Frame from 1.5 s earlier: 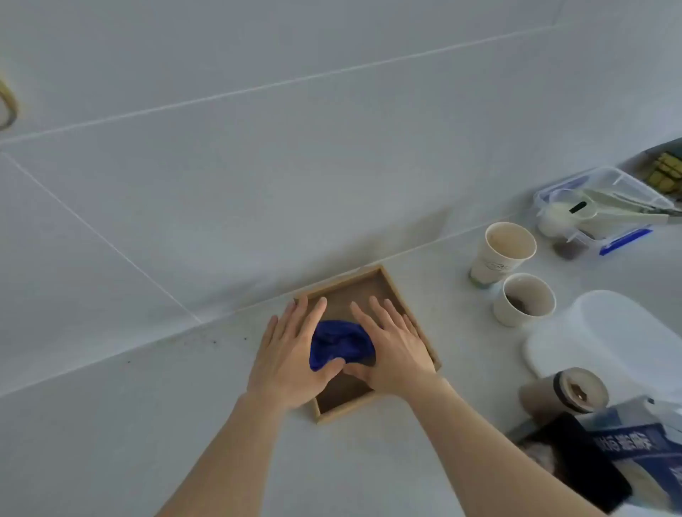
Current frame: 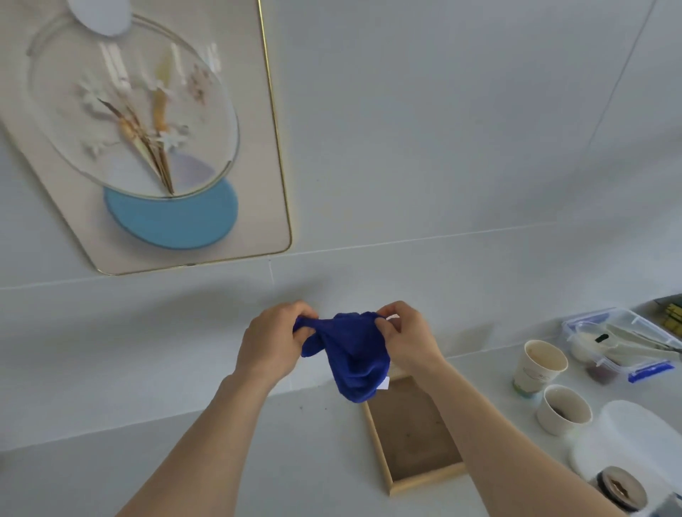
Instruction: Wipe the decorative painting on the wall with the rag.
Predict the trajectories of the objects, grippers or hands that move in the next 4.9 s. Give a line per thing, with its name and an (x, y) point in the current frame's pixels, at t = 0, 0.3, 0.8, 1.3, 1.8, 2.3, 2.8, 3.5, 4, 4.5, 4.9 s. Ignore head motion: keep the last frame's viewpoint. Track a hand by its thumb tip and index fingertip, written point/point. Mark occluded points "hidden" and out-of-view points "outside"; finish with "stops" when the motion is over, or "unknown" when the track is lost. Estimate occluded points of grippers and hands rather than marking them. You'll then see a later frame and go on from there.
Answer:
blue rag: (353, 350) (292, 328) (210, 274) (180, 155) outside (198, 122) (156, 102) outside (63, 88) (152, 217) (159, 246)
left hand: (303, 326)/(314, 321) (237, 295)/(248, 286) (156, 236)/(166, 229) (99, 163)/(63, 107) (128, 133)/outside (132, 137)/outside (131, 138)/outside (121, 166)/outside (57, 127)/outside (58, 129)/outside (63, 126)/outside
right hand: (382, 320)/(376, 320) (326, 286)/(319, 287) (264, 223)/(255, 229) (227, 76)/(218, 82) (116, 48)/outside (189, 159)/(184, 116) (162, 148)/(147, 101) (15, 39)/outside (64, 140)/(28, 96) (167, 253)/(118, 220) (171, 270)/(138, 260)

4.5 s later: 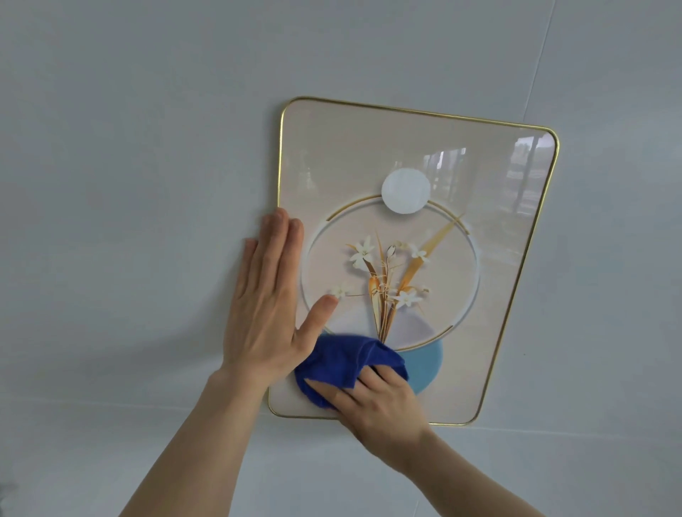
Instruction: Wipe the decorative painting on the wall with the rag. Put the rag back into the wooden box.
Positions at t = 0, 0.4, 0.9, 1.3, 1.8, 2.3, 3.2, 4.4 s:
blue rag: (345, 365) (348, 401) (496, 173) (457, 268) (420, 378) (410, 430) outside outside
left hand: (330, 285)/(290, 220) (332, 282)/(291, 222) (372, 295)/(332, 235) (370, 293)/(333, 237) (371, 293)/(333, 238) (371, 294)/(333, 238) outside/(406, 460) (412, 499)/(427, 487)
right hand: (337, 401)/(315, 364) (347, 430)/(320, 412) (466, 206)/(469, 163) (422, 302)/(424, 263) (409, 408)/(390, 379) (417, 474)/(387, 451) (426, 508)/(408, 500) (534, 499)/(514, 501)

